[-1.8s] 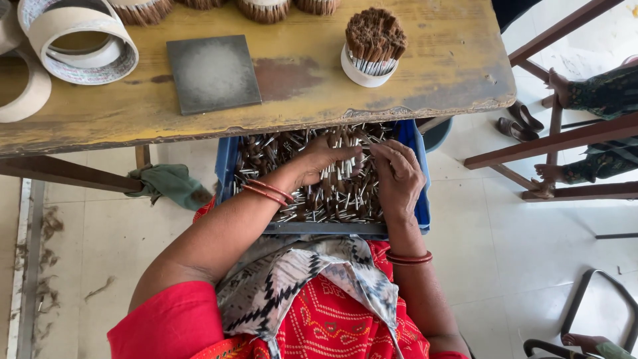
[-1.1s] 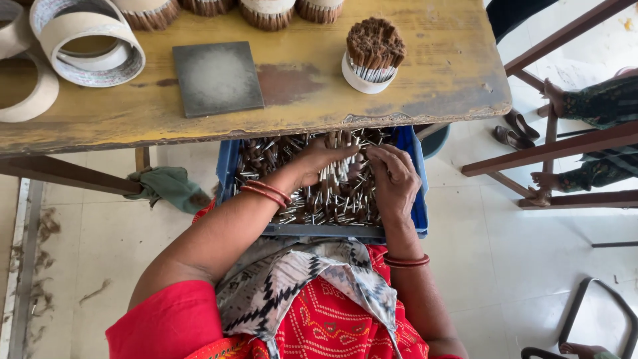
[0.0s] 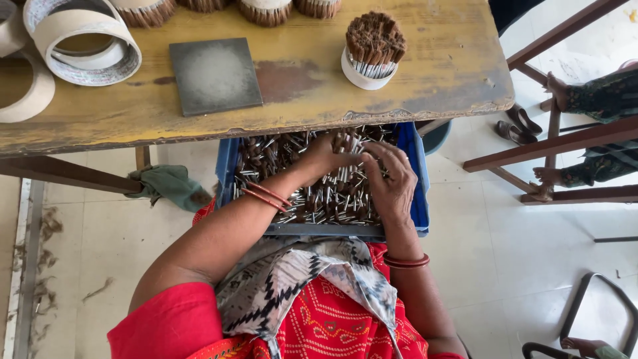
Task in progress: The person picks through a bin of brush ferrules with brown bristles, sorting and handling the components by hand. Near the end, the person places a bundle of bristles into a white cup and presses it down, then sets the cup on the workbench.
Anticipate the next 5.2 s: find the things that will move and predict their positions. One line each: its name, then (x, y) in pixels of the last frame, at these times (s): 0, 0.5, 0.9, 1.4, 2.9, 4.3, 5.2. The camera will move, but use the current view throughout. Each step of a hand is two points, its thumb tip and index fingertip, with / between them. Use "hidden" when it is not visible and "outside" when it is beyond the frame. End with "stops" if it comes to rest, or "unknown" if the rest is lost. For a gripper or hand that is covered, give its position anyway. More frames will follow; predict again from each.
bundle of brown bristles with metal ferrules: (346, 150) (351, 153) (347, 149) (351, 154) (347, 150) (344, 161) (340, 173)
left hand: (358, 151)/(352, 142) (354, 170)/(351, 158) (358, 166)/(356, 155) (359, 171)/(363, 153) (354, 167)/(351, 152) (360, 154)/(361, 142) (357, 184)/(366, 170)
right hand: (360, 158)/(362, 147) (354, 161)/(358, 135) (374, 159)/(372, 148) (355, 163)/(358, 142) (350, 162)/(354, 143) (332, 182)/(349, 140) (334, 188)/(347, 142)

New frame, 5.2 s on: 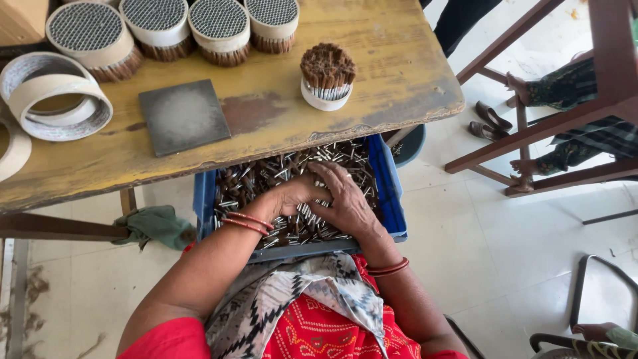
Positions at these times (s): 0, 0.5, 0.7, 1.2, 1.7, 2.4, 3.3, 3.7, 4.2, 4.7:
bundle of brown bristles with metal ferrules: (316, 189) (326, 173) (322, 169) (320, 169) (311, 176) (319, 171) (313, 175) (315, 176) (324, 172) (320, 166)
left hand: (334, 198)/(342, 183) (336, 187)/(334, 166) (334, 188)/(331, 173) (328, 189)/(328, 175) (326, 166)/(326, 161) (328, 186)/(324, 175) (321, 156)/(325, 158) (333, 170)/(333, 163) (332, 192)/(336, 172) (333, 165)/(336, 159)
right hand: (310, 204)/(315, 160) (340, 171)/(346, 153) (339, 174)/(339, 166) (333, 180)/(333, 168) (325, 185)/(323, 176) (322, 186)/(320, 175) (314, 204)/(306, 194) (310, 203)/(316, 175) (329, 180)/(331, 159) (344, 171)/(342, 165)

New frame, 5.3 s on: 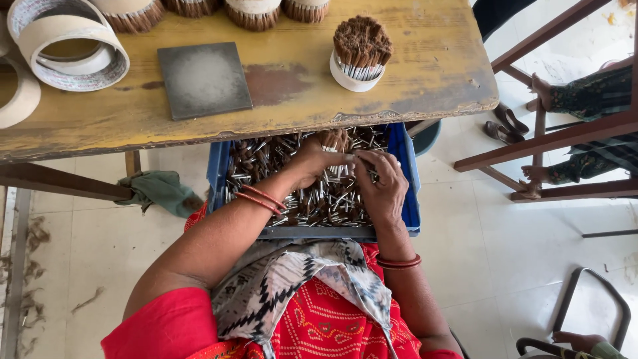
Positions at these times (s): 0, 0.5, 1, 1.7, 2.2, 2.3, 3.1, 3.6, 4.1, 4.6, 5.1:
bundle of brown bristles with metal ferrules: (336, 152) (344, 165) (328, 149) (337, 156) (341, 159) (341, 158) (350, 156) (349, 159) (351, 163) (339, 157) (339, 157)
left hand: (351, 160)/(342, 148) (354, 189)/(364, 171) (339, 145)/(343, 147) (354, 169)/(358, 155) (352, 177)/(362, 157) (353, 178)/(360, 153) (357, 167)/(365, 135) (353, 176)/(358, 129) (355, 182)/(364, 129) (345, 143)/(348, 141) (343, 149)/(344, 147)
right hand: (351, 165)/(355, 153) (330, 190)/(346, 140) (358, 166)/(358, 148) (361, 155)/(359, 150) (334, 181)/(347, 129) (339, 177)/(345, 127) (352, 146)/(352, 143) (356, 147)/(355, 139) (355, 152)/(355, 148) (355, 151)/(357, 140) (336, 166)/(332, 154)

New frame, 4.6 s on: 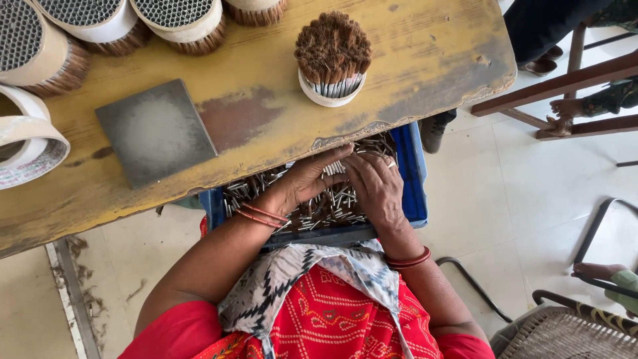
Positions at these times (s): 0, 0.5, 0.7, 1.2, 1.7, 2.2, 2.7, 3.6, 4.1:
bundle of brown bristles with metal ferrules: (336, 168) (337, 164) (338, 162) (332, 177) (337, 171) (368, 174) (328, 71) outside (311, 12)
left hand: (342, 149)/(347, 141) (341, 149)/(343, 143) (340, 143)/(345, 138) (350, 192)/(355, 172) (354, 180)/(359, 164) (376, 200)/(376, 126) (341, 88)/(332, 61) outside/(314, 1) (342, 32)/outside
right hand: (352, 164)/(353, 153) (333, 182)/(327, 172) (349, 166)/(350, 163) (329, 197)/(326, 153) (332, 192)/(328, 149) (364, 200)/(373, 162) (360, 76)/(360, 53) (356, 40)/(355, 25) (316, 45)/outside

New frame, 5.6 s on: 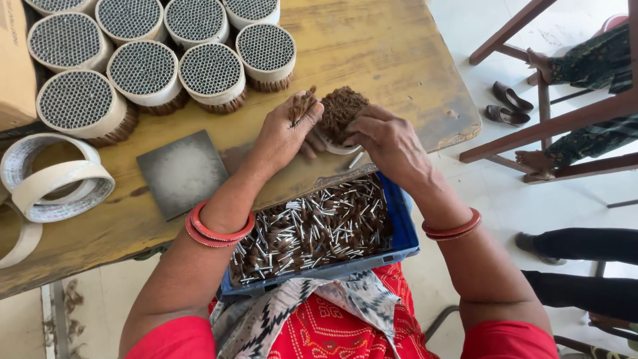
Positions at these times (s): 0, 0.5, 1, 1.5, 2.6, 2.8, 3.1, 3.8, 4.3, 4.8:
white cup filled with brown bristle tips: (342, 121) (342, 121) (342, 121) (339, 114) (339, 120) (336, 131) (338, 124) (347, 110) (343, 105) (331, 127)
bundle of brown bristles with metal ferrules: (302, 107) (290, 102) (303, 125) hidden hidden hidden hidden hidden hidden hidden
left hand: (318, 105)/(318, 107) (305, 93)/(308, 101) (328, 131)/(311, 77) (354, 149)/(330, 65) (358, 158)/(333, 74) (362, 157)/(331, 70) (355, 151)/(327, 66) (380, 141)/(378, 84) (361, 85)/(363, 84) (351, 222)/(371, 215)
right hand: (356, 137)/(351, 128) (320, 153)/(327, 79) (315, 131)/(303, 123) (365, 136)/(346, 127) (365, 130)/(349, 126) (329, 166)/(344, 95) (327, 172)/(348, 87) (343, 211)/(341, 200) (350, 232)/(347, 226) (341, 252)/(340, 245)

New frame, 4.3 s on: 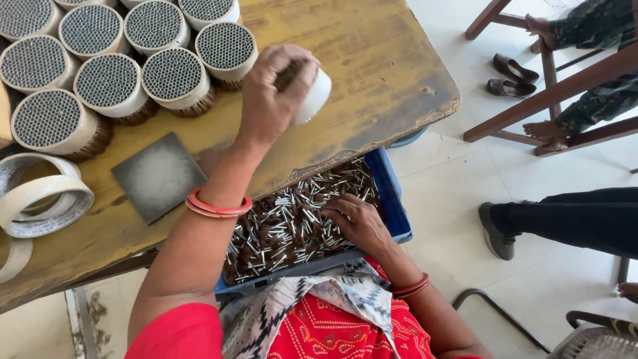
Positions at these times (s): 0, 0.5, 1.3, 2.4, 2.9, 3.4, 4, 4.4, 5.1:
white cup filled with brown bristle tips: (303, 90) (297, 113) (297, 113) (297, 113) (297, 113) (297, 113) (297, 113) hidden hidden
left hand: (303, 63)/(307, 62) (328, 205)/(347, 196) (312, 205)/(322, 192) (305, 214)/(305, 187) (306, 214)/(307, 186) (299, 215)/(300, 188) (290, 207)/(285, 185) stops
right hand: (328, 215)/(325, 209) (323, 236)/(322, 230) (326, 241)/(341, 245) (407, 297)/(409, 295) (418, 286)/(409, 286) (420, 285)/(412, 284) (409, 291)/(413, 292) (418, 288)/(421, 293) (427, 282)/(426, 289)

